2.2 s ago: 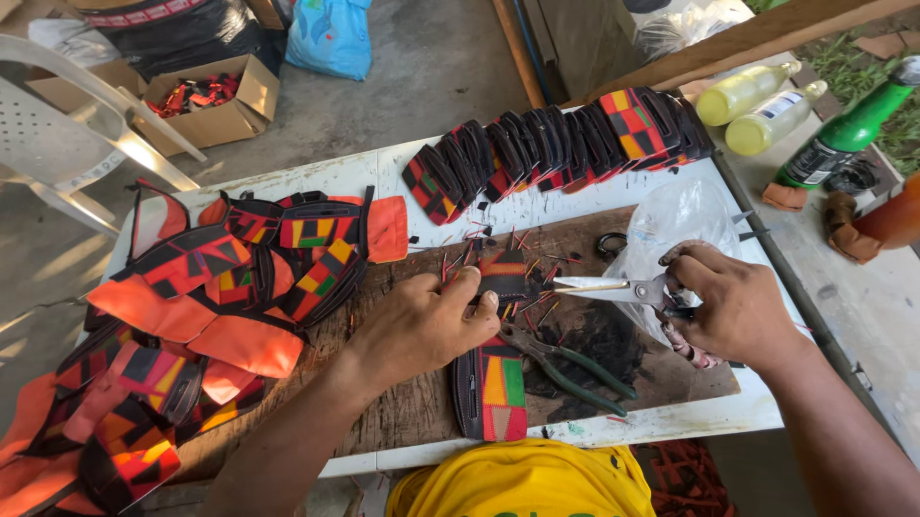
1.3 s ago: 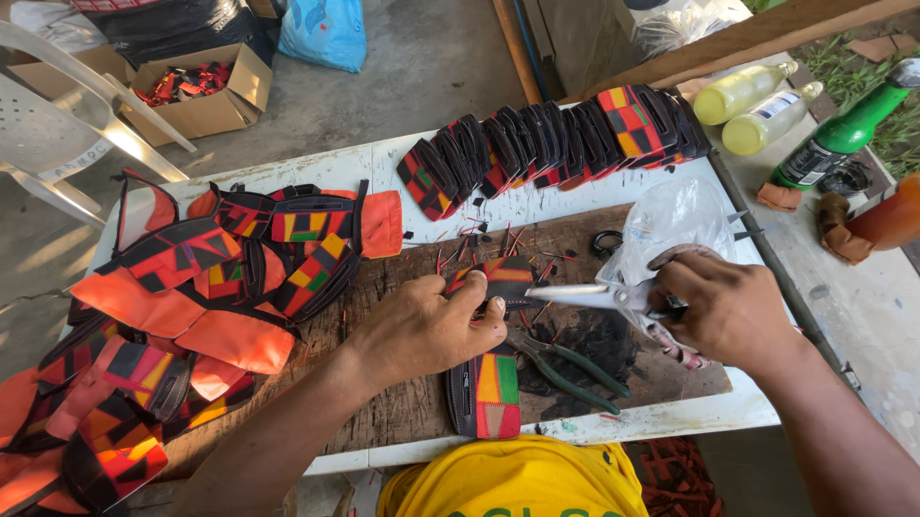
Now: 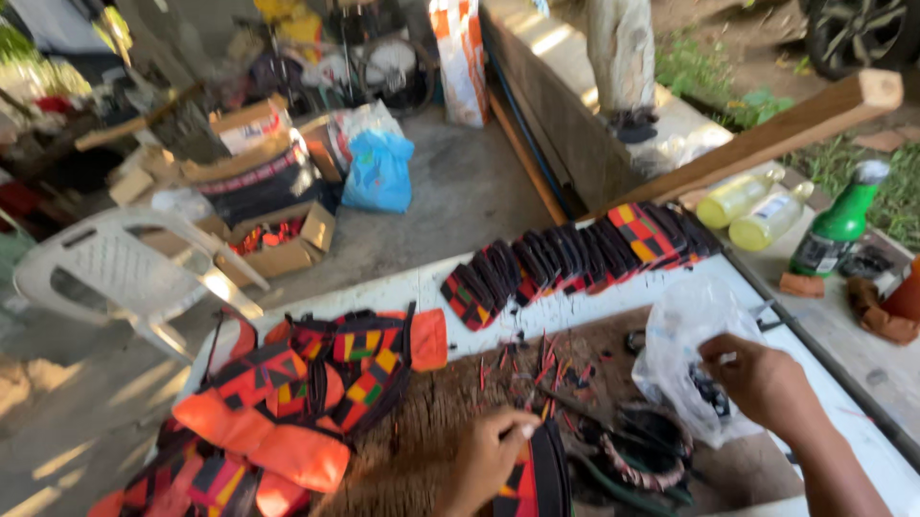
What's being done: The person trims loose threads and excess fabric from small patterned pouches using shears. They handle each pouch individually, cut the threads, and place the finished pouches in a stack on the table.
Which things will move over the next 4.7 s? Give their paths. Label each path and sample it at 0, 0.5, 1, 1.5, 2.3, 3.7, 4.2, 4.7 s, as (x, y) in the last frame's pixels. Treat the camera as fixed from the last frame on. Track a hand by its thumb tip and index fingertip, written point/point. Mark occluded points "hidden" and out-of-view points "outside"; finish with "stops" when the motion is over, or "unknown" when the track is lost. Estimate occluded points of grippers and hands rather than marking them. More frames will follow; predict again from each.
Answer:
patterned zipper pouch: (532, 467) (526, 453) (525, 462) (526, 459) (528, 463) (549, 487) (548, 496) (550, 495)
small zipper slider: hidden (573, 378) (533, 400) (531, 398) (539, 404) (507, 415) (541, 438) (547, 439)
left hand: (530, 429)/(533, 419) (524, 424)/(525, 414) (525, 406)/(521, 399) (523, 402)/(520, 397) (534, 410)/(529, 408) (495, 415)/(500, 412) (532, 441)/(536, 441) (538, 451)/(539, 450)
right hand: (698, 368)/(703, 357) (595, 381)/(592, 372) (545, 405)/(540, 391) (538, 400)/(540, 393) (550, 402)/(547, 375) (572, 424)/(562, 415) (554, 453)/(546, 413) (557, 458)/(537, 417)

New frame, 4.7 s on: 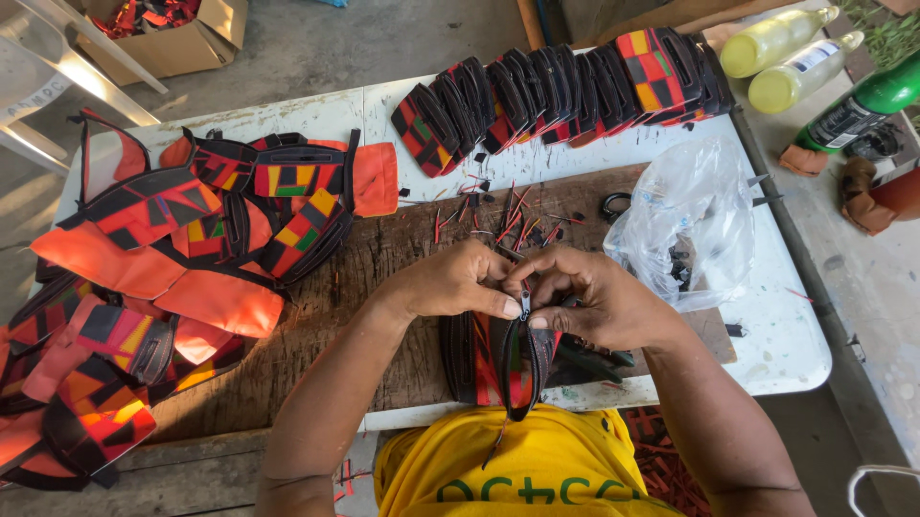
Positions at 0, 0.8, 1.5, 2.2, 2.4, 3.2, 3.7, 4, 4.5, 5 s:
patterned zipper pouch: (520, 359) (520, 350) (516, 349) (524, 360) (521, 359) (526, 365) (526, 371) (533, 353) (467, 233) (466, 216)
small zipper slider: (525, 303) (524, 295) (528, 292) (525, 298) (525, 305) (526, 303) (525, 302) (525, 302) (491, 300) (482, 288)
left hand: (513, 315)/(512, 312) (513, 305)/(512, 302) (514, 303)/(519, 291) (515, 306)/(518, 301) (517, 314)/(517, 305) (511, 310)/(513, 304) (519, 306)/(519, 304) (510, 293)/(512, 291) (443, 167)/(449, 165) (451, 151)/(454, 150)
right hand: (534, 324)/(517, 280) (540, 311)/(529, 276) (544, 307)/(534, 274) (544, 314)/(531, 279) (540, 320)/(525, 284) (539, 314)/(530, 287) (541, 312)/(531, 297) (543, 319)/(548, 314) (504, 292)/(522, 275) (497, 281)/(514, 265)

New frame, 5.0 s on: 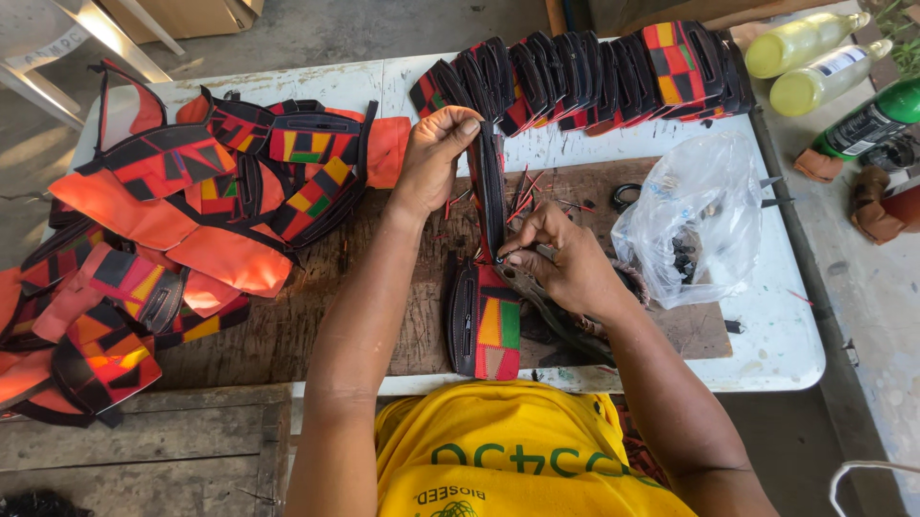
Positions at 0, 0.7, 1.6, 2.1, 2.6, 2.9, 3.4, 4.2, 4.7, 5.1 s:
patterned zipper pouch: (487, 190) (454, 181) (500, 180) (500, 167) (454, 179) (454, 194) (456, 201) (469, 229) (484, 305) (562, 284)
small zipper slider: (499, 261) hidden hidden hidden (478, 260) (476, 266) (472, 277) (488, 286) hidden hidden
left hand: (476, 124)/(478, 123) (418, 96)/(425, 102) (446, 105)/(452, 111) (432, 62)/(437, 67) (437, 81)/(439, 84) (439, 99)/(442, 101) (449, 114)/(451, 119) (463, 146)/(467, 145) (517, 225)/(517, 221) (605, 311)/(572, 243)
right hand: (513, 255)/(533, 240) (542, 252)/(530, 258) (491, 220)/(495, 168) (502, 269)/(504, 266) (483, 318)/(518, 242) (485, 288)/(482, 265) (491, 280)/(491, 267) (506, 281)/(511, 278) (521, 300)/(542, 244) (595, 251)/(580, 272)

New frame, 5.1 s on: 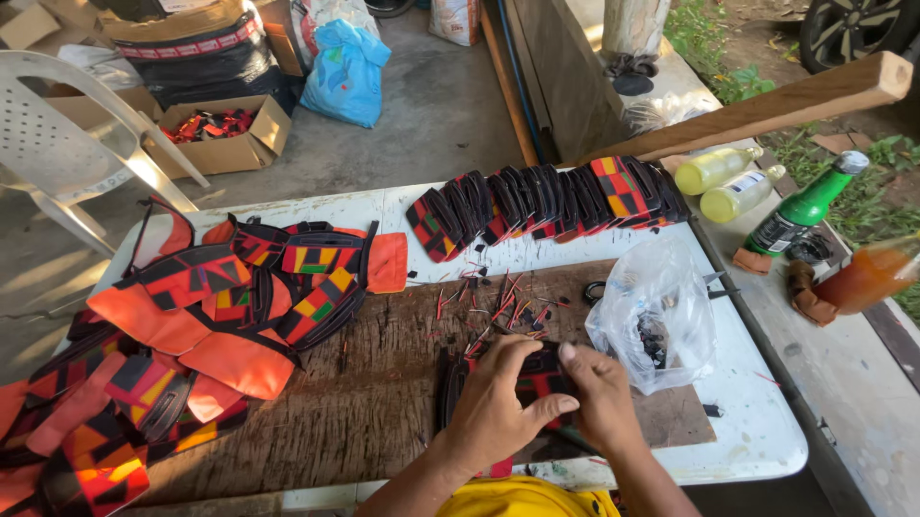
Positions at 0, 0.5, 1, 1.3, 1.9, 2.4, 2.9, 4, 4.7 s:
patterned zipper pouch: (535, 385) (531, 381) (527, 375) (507, 368) (496, 375) (503, 376) (510, 369) (461, 288) (520, 298)
left hand: (570, 405)/(536, 346) (542, 403)/(517, 365) (508, 381)/(503, 373) (483, 369)/(479, 372) (487, 343)/(476, 356) (480, 353)/(488, 334) (489, 349)/(485, 338) (421, 302)/(424, 283) (489, 289)/(487, 275)
right hand: (563, 354)/(552, 374) (540, 367)/(519, 366) (522, 377)/(523, 374) (498, 376)/(504, 371) (484, 366)/(486, 367) (501, 349)/(513, 347) (495, 355)/(490, 346) (496, 333)/(500, 328) (499, 340)/(490, 329)

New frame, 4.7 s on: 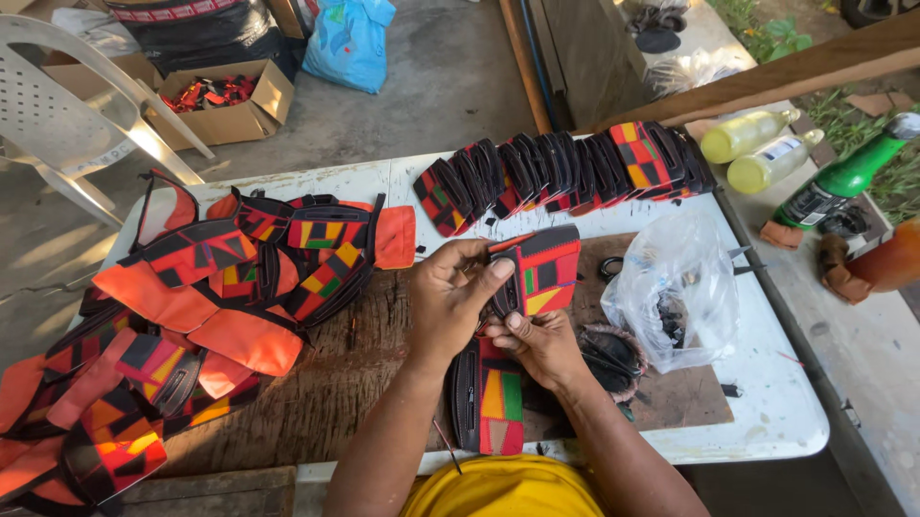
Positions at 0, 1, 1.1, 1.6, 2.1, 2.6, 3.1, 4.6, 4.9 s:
patterned zipper pouch: (535, 273) (454, 310) (462, 303) (430, 274) (435, 282) (419, 244) (454, 228) (402, 235) (424, 222)
green-handled pliers: (595, 399) (595, 399) (595, 399) (525, 379) (532, 377) (557, 365) (516, 350) (638, 310) (520, 363)
left hand: (502, 265)/(500, 251) (404, 286)/(396, 286) (421, 286)/(411, 275) (405, 265)/(396, 245) (413, 267)/(407, 253) (401, 248)/(396, 231) (447, 241)/(414, 205) (384, 238)/(376, 218) (420, 237)/(387, 197)
right hand: (513, 315)/(503, 304) (463, 367)/(463, 370) (465, 363)/(467, 370) (560, 430)/(561, 384) (568, 401)/(561, 384) (592, 428)/(591, 413) (544, 408)/(524, 383) (641, 320)/(626, 311) (538, 386)/(526, 363)

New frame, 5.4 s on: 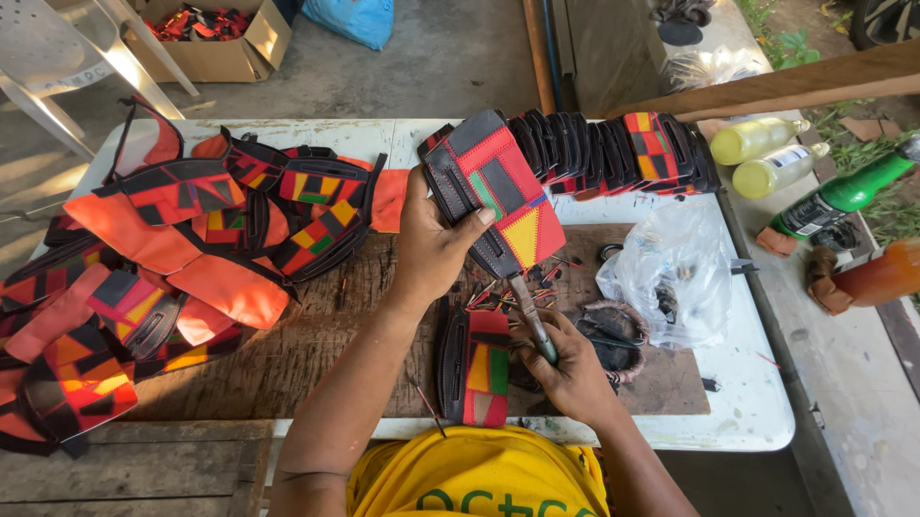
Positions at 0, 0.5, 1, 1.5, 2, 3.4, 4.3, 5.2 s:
patterned zipper pouch: (493, 194) (503, 197) (532, 190) (505, 197) (480, 292) (467, 358) (450, 205) (519, 305)
large shears with cloth-wrapped handles: (597, 335) (597, 335) (597, 335) (597, 335) (597, 335) (597, 335) (576, 317) (613, 273)
green-handled pliers: (533, 319) (556, 314) (599, 318) (565, 325) (611, 287) (625, 366) (574, 337) (574, 337)
left hand: (490, 208)/(458, 157) (499, 219)/(471, 181) (521, 219)/(493, 187) (481, 187)/(487, 167) (491, 283)/(502, 255) (453, 367)/(476, 333) (443, 212)/(440, 190) (517, 281)/(517, 266)
right hand: (525, 351)/(516, 335) (529, 347)/(530, 341) (547, 348)/(553, 349) (538, 363)/(527, 338) (591, 329)/(588, 300) (578, 384)/(577, 374) (610, 340)/(605, 313) (555, 287)/(586, 278)

